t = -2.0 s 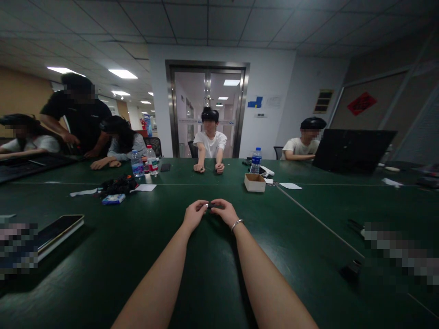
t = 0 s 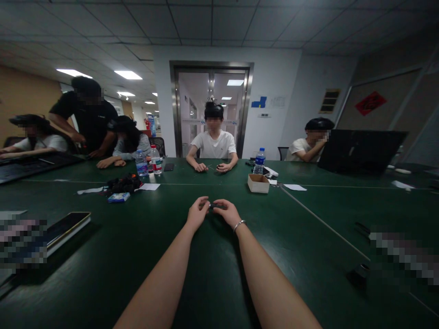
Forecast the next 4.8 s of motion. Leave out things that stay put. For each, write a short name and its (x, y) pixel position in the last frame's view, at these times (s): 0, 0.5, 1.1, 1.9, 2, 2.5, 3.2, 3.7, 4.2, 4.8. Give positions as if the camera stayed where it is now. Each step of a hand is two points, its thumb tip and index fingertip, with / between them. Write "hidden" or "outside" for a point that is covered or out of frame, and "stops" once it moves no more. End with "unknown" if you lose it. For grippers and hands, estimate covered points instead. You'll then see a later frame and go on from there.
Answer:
small black gadget: (213, 207) (214, 207) (209, 215) (211, 220) (212, 220) (213, 211) stops
left hand: (209, 204)/(209, 200) (209, 205)/(208, 201) (204, 208)/(203, 204) (205, 216)/(205, 213) (205, 216)/(205, 212) (209, 205)/(207, 200) (205, 203)/(204, 203) (206, 205)/(207, 201) stops
right hand: (214, 210)/(214, 203) (211, 213)/(210, 204) (203, 218)/(204, 212) (205, 224)/(207, 220) (206, 223)/(206, 219) (208, 213)/(207, 209) (206, 214)/(209, 213) stops

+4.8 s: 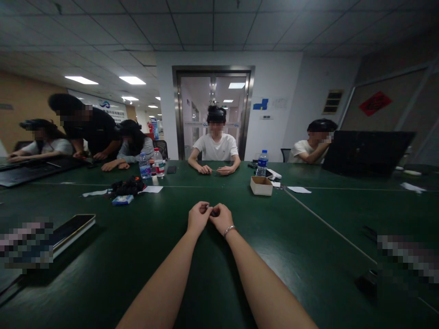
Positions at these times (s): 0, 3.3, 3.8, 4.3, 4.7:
small black gadget: (214, 213) (241, 215) (223, 202) (224, 199) (221, 196)
left hand: (212, 208)/(210, 205) (224, 219)/(224, 206) (222, 200)/(225, 197) (219, 198)/(220, 196) (218, 198)/(218, 195)
right hand: (211, 215)/(215, 214) (236, 222)/(239, 218) (220, 207)/(221, 204) (220, 202)/(219, 198) (222, 198)/(221, 193)

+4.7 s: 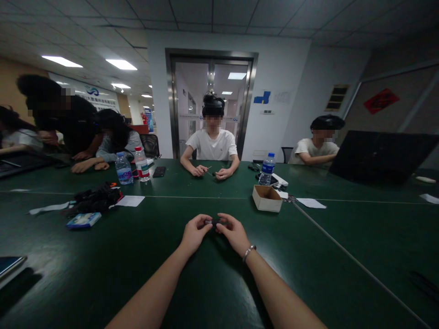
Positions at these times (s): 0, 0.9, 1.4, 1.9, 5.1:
right hand: (217, 225)/(217, 216) (216, 232)/(215, 221) (215, 234)/(216, 224) (215, 230)/(215, 228) (214, 231)/(213, 227)

